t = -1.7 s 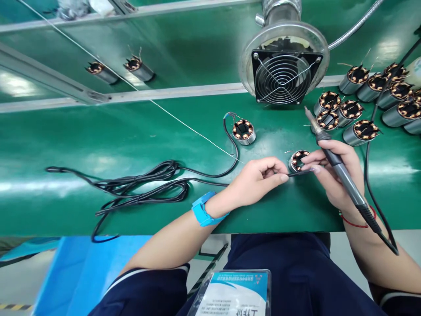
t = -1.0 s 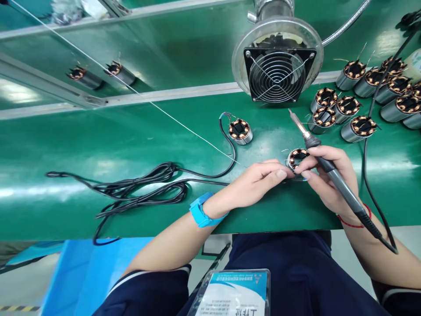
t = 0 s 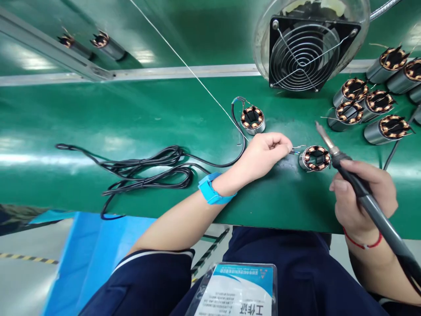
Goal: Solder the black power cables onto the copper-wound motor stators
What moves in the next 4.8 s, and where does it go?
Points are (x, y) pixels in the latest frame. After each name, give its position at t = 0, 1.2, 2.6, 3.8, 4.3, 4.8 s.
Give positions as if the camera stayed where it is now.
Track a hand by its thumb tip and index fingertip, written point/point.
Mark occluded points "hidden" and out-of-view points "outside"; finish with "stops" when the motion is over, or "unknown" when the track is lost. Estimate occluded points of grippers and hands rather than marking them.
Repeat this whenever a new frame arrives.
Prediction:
soldering iron: (364, 195) hidden (335, 173) (360, 179) (361, 220) (353, 220)
black power cable: (157, 180) (165, 178) (150, 184) (148, 184) (162, 182) (165, 182)
solder wire: (191, 71) (191, 71) (191, 71) (183, 69) (203, 83) (205, 87)
left hand: (291, 147)/(288, 154) (290, 146)/(288, 155) (292, 147)/(292, 154) (289, 158)/(293, 163) stops

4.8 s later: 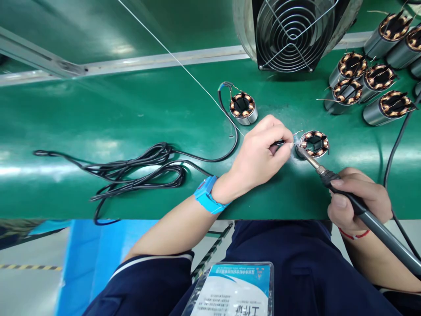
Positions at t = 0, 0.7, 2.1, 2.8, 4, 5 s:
soldering iron: (357, 205) (347, 193) (355, 201) (347, 165) (336, 161) (344, 165)
black power cable: (148, 179) (148, 179) (146, 179) (145, 181) (140, 184) (140, 185)
solder wire: (183, 68) (183, 68) (180, 68) (179, 66) (194, 62) (183, 62)
left hand: (283, 143)/(290, 148) (283, 142)/(291, 148) (282, 142)/(290, 148) (284, 142)/(290, 148) (297, 152)/(304, 154) (302, 158)/(302, 158)
right hand: (329, 196)/(329, 186) (323, 188)/(332, 175) (329, 194)/(333, 181) (319, 158)/(325, 125) (306, 157)/(324, 124) (308, 158)/(330, 127)

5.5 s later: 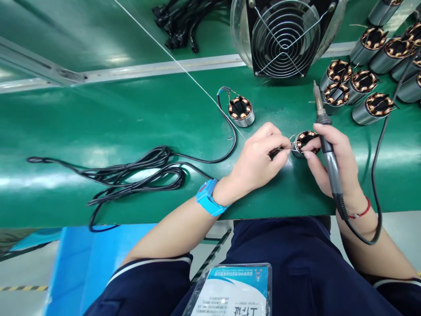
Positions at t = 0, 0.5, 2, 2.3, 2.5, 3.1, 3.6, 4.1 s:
soldering iron: (330, 154) (357, 175) (354, 195) (350, 173) (340, 162) (325, 151) (318, 154) (331, 148)
copper-wound motor stator: (306, 144) (307, 143) (307, 143) (307, 143) (306, 143) (305, 150) (302, 153) (290, 145)
black power cable: (145, 181) (152, 181) (162, 178) (160, 178) (157, 179) (144, 179) (149, 178) (118, 187)
solder wire: (183, 69) (181, 76) (190, 88) (189, 86) (186, 83) (137, 63) stops
left hand: (282, 148)/(290, 153) (287, 149)/(290, 153) (288, 145)/(289, 152) (288, 146)/(290, 151) (288, 147)/(291, 151) (286, 146)/(281, 149) (293, 147)/(285, 156) (269, 124)/(272, 137)
right hand: (305, 154)/(311, 126) (333, 171)/(353, 145) (325, 186)/(337, 176) (325, 173)/(349, 137) (315, 165)/(324, 131) (301, 156)/(301, 121) (297, 157)/(295, 131) (305, 148)/(314, 118)

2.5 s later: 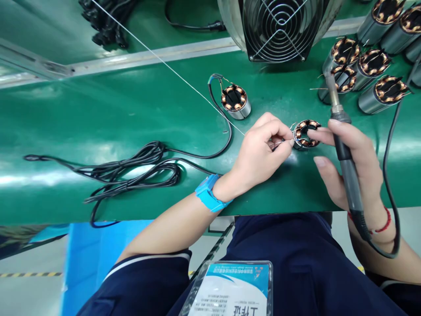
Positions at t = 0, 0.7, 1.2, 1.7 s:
soldering iron: (345, 156) (327, 144) (319, 147) (334, 140)
copper-wound motor stator: (306, 135) (306, 144) (302, 147) (290, 138)
black power cable: (143, 177) (128, 177) (133, 177) (103, 186)
solder wire: (170, 68) (107, 44) stops
left hand: (287, 140)/(290, 144) (284, 139)/(279, 143) (292, 140)/(284, 150) (265, 115)/(270, 130)
right hand: (316, 160)/(326, 121) (301, 150)/(300, 110) (297, 151)/(293, 122) (305, 141)/(315, 106)

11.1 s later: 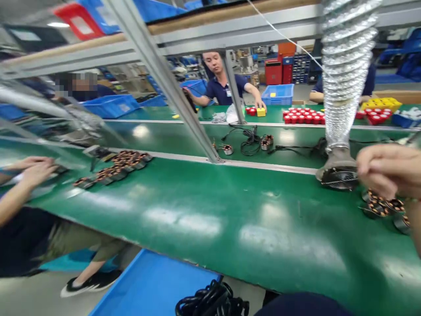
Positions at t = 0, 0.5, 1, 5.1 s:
bundle of black power cables: hidden hidden (380, 269) (148, 248)
right hand: (354, 170)/(348, 182) (353, 184)/(329, 165) outside/(409, 314) (266, 126)/(265, 120)

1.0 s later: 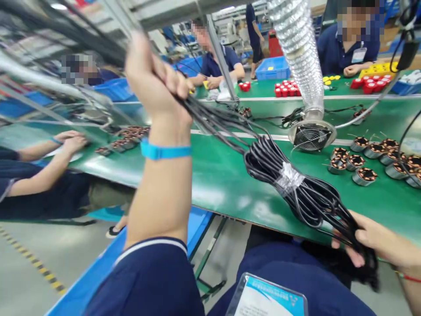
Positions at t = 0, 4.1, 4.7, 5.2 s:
bundle of black power cables: (280, 174) (99, 132) (176, 165) (183, 164)
left hand: (131, 40)/(158, 76) (25, 36)/(31, 70) (159, 82)/(170, 97) (185, 131)/(186, 126)
right hand: (350, 228)/(326, 226) (229, 85)/(230, 81) (166, 119)/(176, 125) (170, 123)/(178, 124)

